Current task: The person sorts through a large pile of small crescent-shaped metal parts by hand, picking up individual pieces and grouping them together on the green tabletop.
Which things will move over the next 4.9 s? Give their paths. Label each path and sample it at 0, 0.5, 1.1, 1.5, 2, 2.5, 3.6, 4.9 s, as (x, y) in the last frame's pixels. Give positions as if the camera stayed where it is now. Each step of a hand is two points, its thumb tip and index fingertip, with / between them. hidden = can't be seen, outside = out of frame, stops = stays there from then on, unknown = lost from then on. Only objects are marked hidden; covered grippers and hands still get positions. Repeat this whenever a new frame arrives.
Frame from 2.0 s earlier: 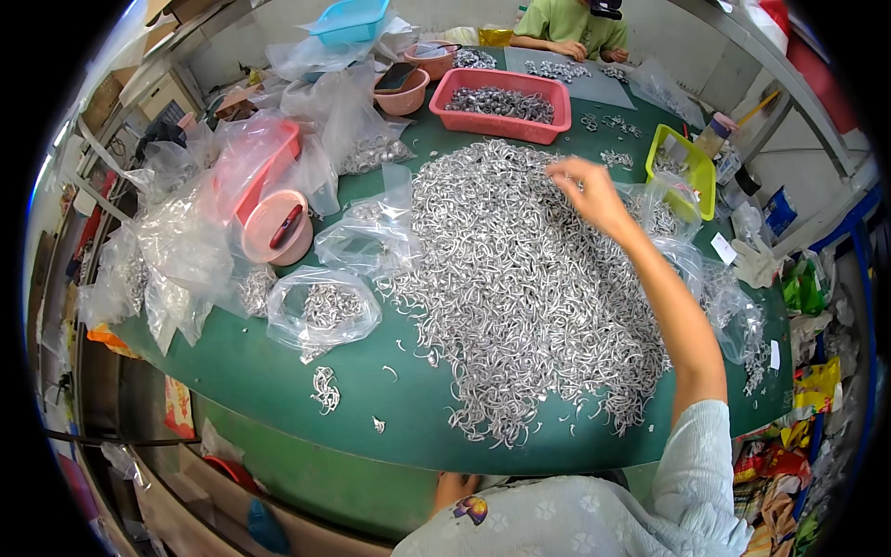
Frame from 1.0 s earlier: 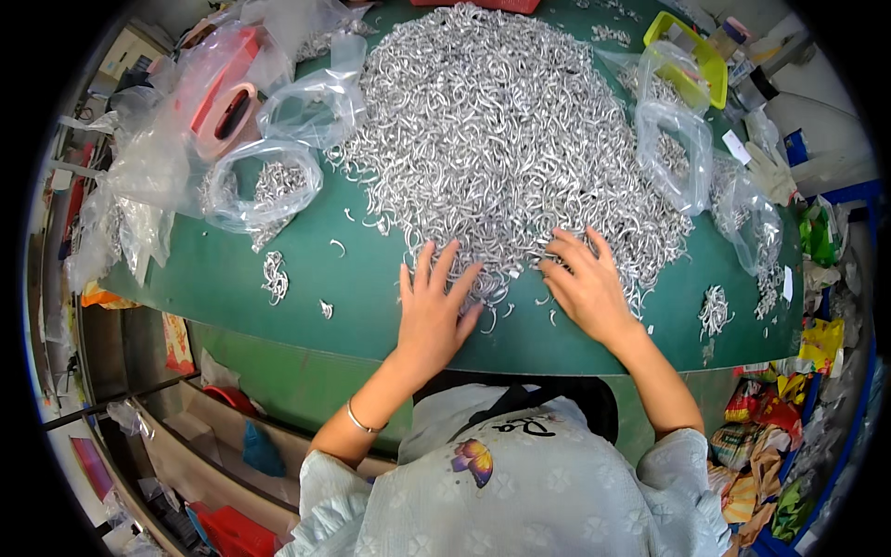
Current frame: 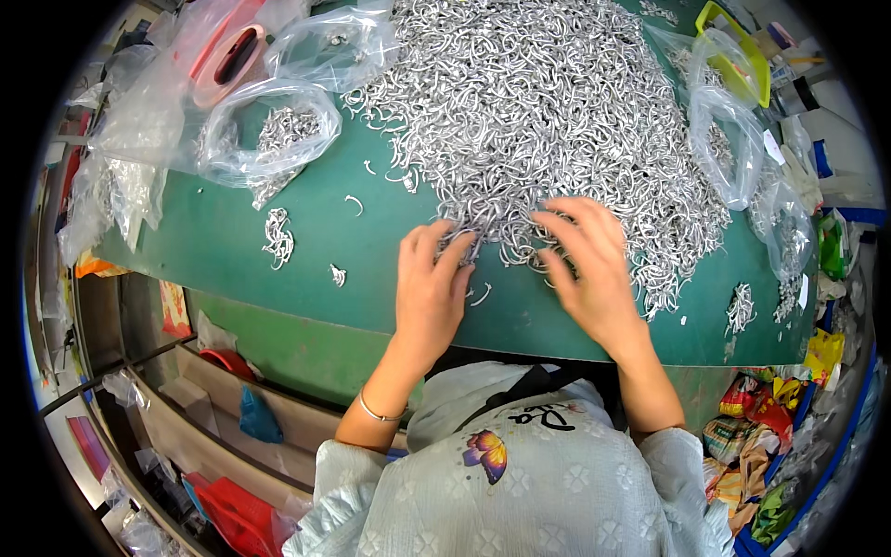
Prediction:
small crescent-shaped metal parts: (482, 295) (482, 295) (482, 295) (482, 295) (482, 295) (475, 287) (469, 289) (556, 253)
left hand: (468, 270)/(472, 231) (454, 255)/(443, 223) (415, 257)/(410, 218) (444, 273)/(448, 251) (435, 249)/(446, 217) (472, 302)/(467, 285) (467, 306)/(471, 291) (546, 268)/(538, 268)
right hand: (544, 252)/(537, 224) (572, 273)/(567, 262) (551, 278)/(541, 261) (522, 273)/(518, 253) (536, 288)/(535, 260) (523, 286)/(517, 267) (507, 268)/(502, 258) (568, 234)/(561, 231)

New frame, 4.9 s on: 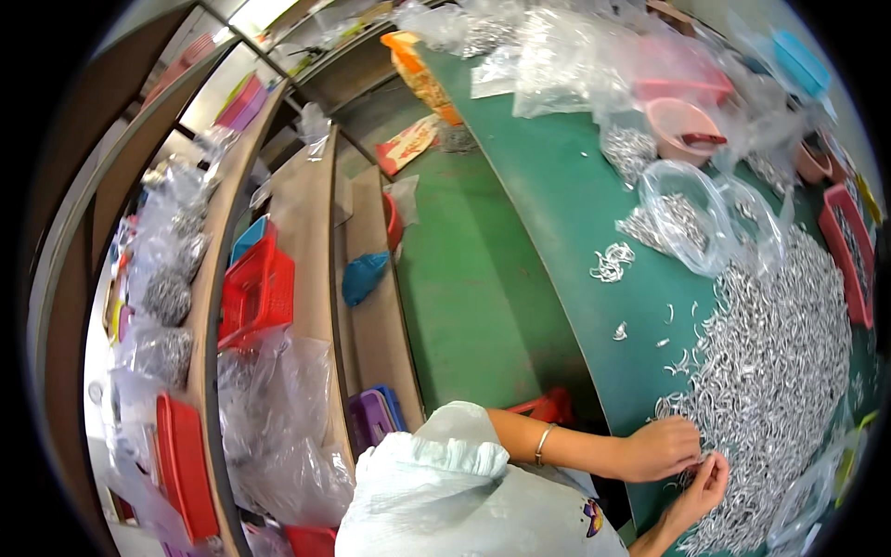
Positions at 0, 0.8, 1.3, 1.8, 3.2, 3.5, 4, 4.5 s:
small crescent-shaped metal parts: (700, 458) (705, 434) (682, 413) hidden (642, 410) (636, 397) (641, 408) (646, 418)
left hand: (688, 460)/(686, 455) (694, 445)/(697, 439) (677, 411)/(685, 414) (653, 437)/(669, 435) (639, 415)/(653, 407) (635, 401)/(647, 392) (644, 408)/(654, 400) (644, 416)/(655, 415)
right hand: (710, 456)/(707, 450) (708, 443)/(711, 439) (680, 425)/(692, 416) (687, 450)/(706, 428) (663, 458)/(702, 443) (642, 463)/(684, 448) (678, 445)/(689, 437) (669, 483)/(683, 475)

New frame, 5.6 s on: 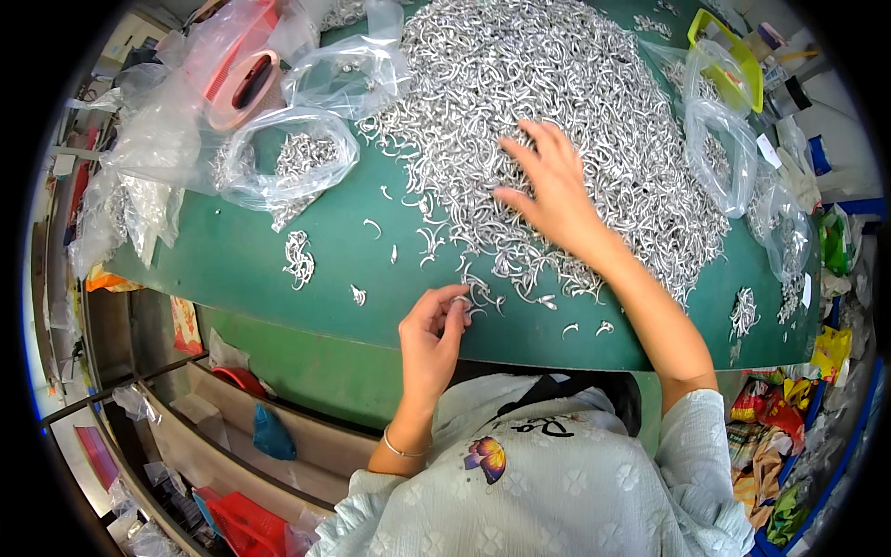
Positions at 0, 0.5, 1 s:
right hand: (499, 196)/(505, 143) (502, 227)/(505, 183) (521, 295)/(509, 259)

